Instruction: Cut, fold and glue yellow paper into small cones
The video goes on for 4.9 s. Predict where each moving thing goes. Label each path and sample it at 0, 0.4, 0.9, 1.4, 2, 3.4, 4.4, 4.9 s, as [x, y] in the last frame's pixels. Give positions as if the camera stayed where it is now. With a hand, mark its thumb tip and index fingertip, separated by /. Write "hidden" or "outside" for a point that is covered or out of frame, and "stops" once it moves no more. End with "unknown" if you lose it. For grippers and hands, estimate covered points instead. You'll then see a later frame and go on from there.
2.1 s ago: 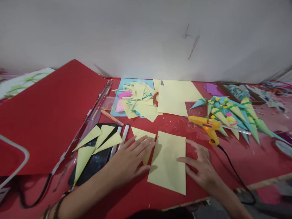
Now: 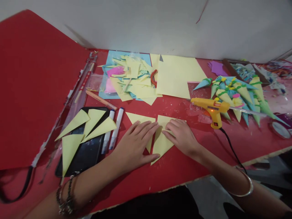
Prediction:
yellow paper sheet: [162, 137] [163, 136] [164, 136] [166, 136] [166, 135] [181, 138] [162, 153] [193, 167]
left hand: [160, 155]/[160, 127] [159, 158]/[160, 132] [155, 162]/[163, 138] [149, 162]/[162, 139] [150, 163]/[162, 138] [172, 139]/[169, 144] [155, 153]/[143, 154] [148, 145]/[161, 146]
right hand: [162, 130]/[167, 134] [164, 129]/[167, 133] [164, 130]/[165, 131] [161, 177]/[154, 161] [181, 157]/[173, 147] [184, 140]/[183, 143] [180, 155]/[178, 155] [197, 168]/[182, 137]

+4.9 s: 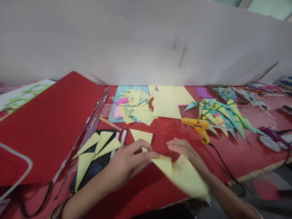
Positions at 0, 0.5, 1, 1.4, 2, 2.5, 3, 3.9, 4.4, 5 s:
yellow paper sheet: [179, 172] [167, 163] [167, 157] [166, 155] [166, 154] [166, 151] [164, 155] [165, 155] [165, 155] [163, 160]
left hand: [146, 156]/[156, 157] [158, 169]/[165, 163] [161, 169]/[159, 171] [161, 166]/[157, 166] [160, 165]/[157, 154] [157, 170]/[167, 168] [135, 178]/[154, 172] [135, 177]/[154, 171] [140, 177]/[153, 174] [129, 158]/[138, 155]
right hand: [181, 173]/[171, 149] [179, 170]/[170, 165] [172, 168]/[169, 170] [168, 162]/[174, 165] [168, 159]/[173, 163] [169, 158]/[172, 162] [171, 162]/[165, 154] [185, 175]/[174, 162] [175, 163]/[169, 155] [175, 160]/[170, 168]

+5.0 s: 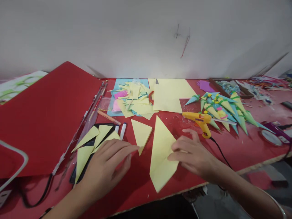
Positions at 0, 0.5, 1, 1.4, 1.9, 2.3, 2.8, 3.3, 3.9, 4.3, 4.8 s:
yellow paper sheet: [162, 154] [157, 155] [161, 153] [161, 154] [160, 155] [161, 155] [160, 155] [160, 155] [160, 155] [159, 154] [165, 169]
yellow paper strip: hidden hidden hidden [167, 148] [168, 149] [168, 147] [174, 147] [179, 134] [132, 90] [134, 91] [134, 91]
left hand: [128, 152]/[137, 149] [147, 165]/[149, 161] [142, 155]/[150, 149] [145, 153]/[152, 142] [145, 154]/[154, 142] [145, 154]/[154, 142] [146, 154]/[154, 143] [146, 154]/[155, 142] [153, 155]/[154, 144] [162, 163]/[157, 138] [161, 171]/[163, 174]
right hand: [175, 153]/[169, 162] [158, 148]/[157, 154] [163, 138]/[159, 140] [164, 139]/[160, 134] [168, 139]/[161, 138] [170, 147]/[167, 138] [178, 149]/[172, 145] [182, 142]/[176, 140] [138, 98]/[131, 97] [150, 114]/[144, 116] [176, 160]/[161, 164]

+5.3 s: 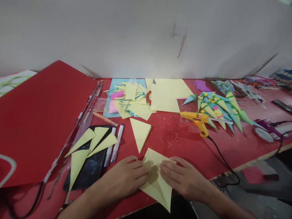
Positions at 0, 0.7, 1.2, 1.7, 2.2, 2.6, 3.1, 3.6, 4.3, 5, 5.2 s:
yellow paper sheet: [156, 178] [152, 165] [152, 165] [152, 164] [153, 165] [152, 165] [152, 165] [154, 164] [153, 165] [156, 161] [154, 157]
left hand: [146, 179]/[145, 181] [142, 172]/[137, 184] [140, 168]/[136, 180] [137, 167]/[135, 180] [141, 179]/[152, 164] [142, 184]/[153, 163] [139, 184]/[151, 164] [139, 186]/[152, 161] [144, 185]/[153, 161] [147, 171]/[152, 161] [151, 171]/[152, 162]
right hand: [169, 179]/[158, 175] [159, 159]/[167, 167] [160, 153]/[166, 163] [162, 152]/[166, 162] [162, 153]/[165, 161] [160, 157]/[159, 159] [151, 198]/[142, 183] [177, 176]/[168, 168] [165, 167]/[159, 157] [160, 167]/[158, 162] [161, 161]/[159, 161]

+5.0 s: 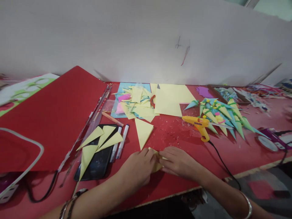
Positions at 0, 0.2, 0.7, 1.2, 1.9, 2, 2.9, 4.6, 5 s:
yellow paper sheet: [157, 161] [155, 157] [160, 163] [155, 155] [155, 151] [153, 152] [151, 130] [141, 139] [147, 137]
left hand: [149, 170]/[154, 161] [152, 170]/[154, 161] [153, 154]/[149, 162] [141, 148]/[141, 148] [136, 150]/[139, 160] [133, 150]/[134, 161] [144, 134]/[144, 145] [134, 131]/[136, 134] [146, 142]/[144, 142]
right hand: [160, 167]/[159, 162] [162, 160]/[160, 161] [161, 154]/[164, 164] [166, 148]/[166, 154] [170, 140]/[169, 147] [173, 139]/[172, 146] [159, 137]/[155, 133] [151, 158]/[147, 136] [157, 138]/[158, 144]

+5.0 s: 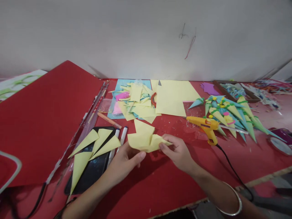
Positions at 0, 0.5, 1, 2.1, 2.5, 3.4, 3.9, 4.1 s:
yellow paper sheet: [148, 143] [146, 149] [144, 138] [149, 144] [150, 144] [152, 157] [146, 157] [144, 156]
left hand: [147, 150]/[144, 148] [147, 153]/[137, 166] [143, 144]/[143, 156] [149, 153]/[151, 157] [149, 153]/[152, 149] [155, 171]/[155, 165] [152, 160]/[156, 161] [151, 158]/[154, 160]
right hand: [159, 144]/[161, 150] [158, 149]/[160, 154] [163, 138]/[164, 133] [154, 150]/[155, 153] [153, 153]/[151, 153] [149, 167]/[156, 170] [151, 169]/[146, 167] [154, 154]/[155, 156]

